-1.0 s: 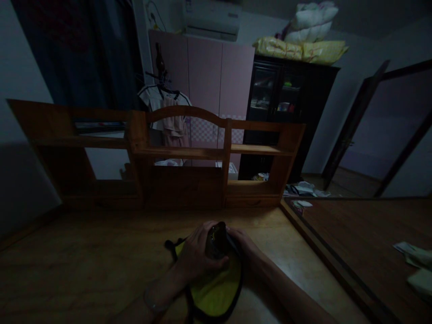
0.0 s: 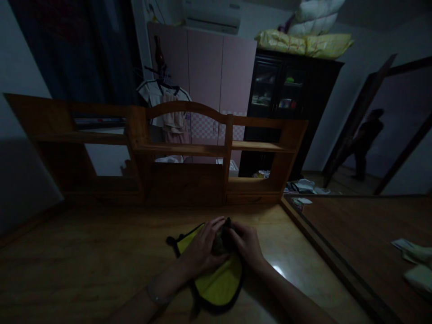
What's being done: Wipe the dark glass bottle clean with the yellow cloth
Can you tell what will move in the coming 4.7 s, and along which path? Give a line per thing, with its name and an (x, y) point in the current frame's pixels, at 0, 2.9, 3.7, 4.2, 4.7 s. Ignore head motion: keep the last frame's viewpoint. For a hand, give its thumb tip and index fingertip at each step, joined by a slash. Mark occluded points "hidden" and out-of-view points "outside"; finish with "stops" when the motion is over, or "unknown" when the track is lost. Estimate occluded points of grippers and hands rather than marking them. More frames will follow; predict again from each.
yellow cloth with black trim: (215, 270) hidden hidden (205, 242) (214, 260)
left hand: (227, 255)/(225, 222) (219, 259)/(223, 224) (210, 241)/(223, 224) (226, 261)/(223, 220) (224, 249)/(219, 219)

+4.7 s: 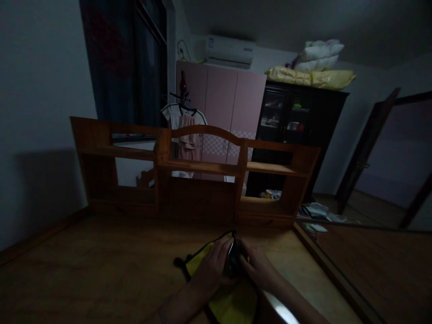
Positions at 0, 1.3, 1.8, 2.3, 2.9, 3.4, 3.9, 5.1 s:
dark glass bottle: (231, 260) (236, 271) (237, 275) (238, 274) (237, 274) (236, 274) (236, 273) (234, 268)
yellow cloth with black trim: (227, 287) (229, 296) (229, 300) (228, 300) stops
left hand: (238, 276)/(234, 241) (242, 285)/(243, 250) (242, 289)/(248, 261) (242, 286)/(248, 260) (243, 288)/(247, 258) (244, 289)/(247, 258) (245, 292)/(249, 259) (243, 288)/(246, 255)
right hand: (240, 258)/(235, 241) (241, 265)/(234, 248) (239, 264)/(232, 255) (240, 263)/(236, 263) (243, 262)/(239, 263) (239, 264)/(237, 260) (239, 265)/(235, 254) (240, 267)/(236, 246)

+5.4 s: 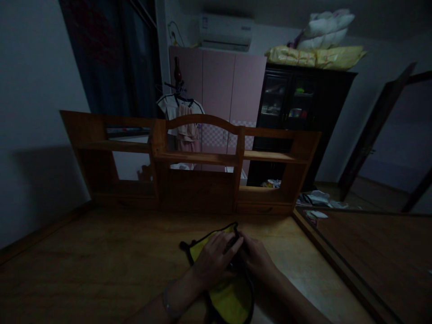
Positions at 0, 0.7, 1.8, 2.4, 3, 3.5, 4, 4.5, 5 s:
dark glass bottle: (232, 255) (220, 236) (224, 238) (223, 237) (225, 243) (226, 243) (226, 244) (228, 250) (231, 253)
left hand: (240, 269)/(243, 239) (225, 244)/(219, 217) (234, 252)/(220, 217) (232, 248)/(220, 215) (233, 252)/(225, 220) (231, 252)/(227, 221) (233, 253)/(228, 222) (229, 253)/(238, 232) (228, 255)/(242, 237)
right hand: (237, 246)/(233, 237) (235, 242)/(230, 233) (238, 247)/(227, 239) (237, 244)/(229, 233) (238, 245)/(231, 235) (238, 248)/(232, 235) (237, 246)/(231, 234) (234, 246)/(230, 238) (236, 242)/(235, 249)

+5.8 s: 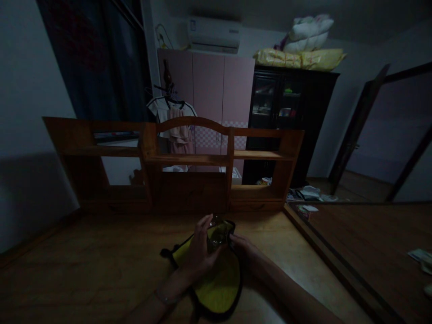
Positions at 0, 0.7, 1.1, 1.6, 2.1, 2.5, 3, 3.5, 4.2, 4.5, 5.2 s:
dark glass bottle: (217, 235) (220, 236) (221, 243) (220, 239) (222, 246) stops
yellow cloth with black trim: (213, 274) (215, 267) (214, 262) (215, 263) (218, 262) (217, 261) (224, 256) (222, 257) stops
left hand: (222, 243)/(212, 218) (225, 248)/(218, 219) (223, 253)/(221, 224) (226, 250)/(219, 220) (227, 255)/(224, 224) (224, 256)/(226, 224) (226, 258)/(227, 225) (225, 258)/(226, 225) (225, 259)/(225, 224) (225, 257)/(224, 223) (226, 258)/(227, 225)
right hand: (229, 237)/(222, 234) (233, 232)/(226, 229) (233, 243)/(225, 227) (231, 235)/(227, 232) (232, 238)/(226, 228) (231, 240)/(225, 228) (233, 235)/(229, 228) (226, 243)/(225, 230) (229, 238)/(227, 236) (230, 238)/(227, 230) (231, 245)/(226, 227)

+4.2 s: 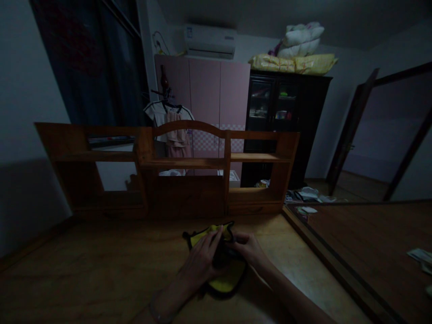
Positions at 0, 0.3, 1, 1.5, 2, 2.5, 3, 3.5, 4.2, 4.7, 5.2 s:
yellow cloth with black trim: (221, 262) (220, 263) (218, 264) (219, 263) (215, 276) (214, 275) (215, 272) (215, 275) (216, 274) (213, 267) hidden
left hand: (224, 265)/(223, 229) (223, 264)/(222, 228) (225, 265)/(225, 230) (223, 265)/(227, 232) (229, 271)/(228, 238) (228, 272)/(233, 242) (228, 274)/(233, 243) (229, 274)/(230, 237) (228, 272)/(231, 238) (227, 260)/(220, 228) (230, 265)/(219, 231)
right hand: (227, 243)/(225, 241) (227, 243)/(225, 235) (229, 250)/(224, 231) (228, 246)/(225, 233) (229, 251)/(220, 237) (227, 250)/(222, 234) (231, 248)/(225, 247) (232, 247)/(226, 244) (231, 253)/(228, 247) (230, 242)/(225, 233) unknown

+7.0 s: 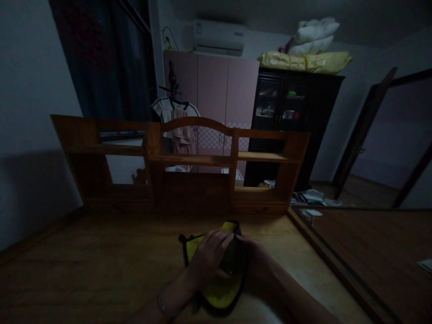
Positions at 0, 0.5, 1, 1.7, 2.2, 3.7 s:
dark glass bottle: (230, 257) (230, 250) (225, 242) (228, 250) (230, 254) (227, 250)
left hand: (238, 281)/(233, 236) (237, 271)/(229, 232) (231, 258)/(222, 226) (231, 259)/(234, 236) (226, 264)/(237, 238) (224, 259)/(236, 238)

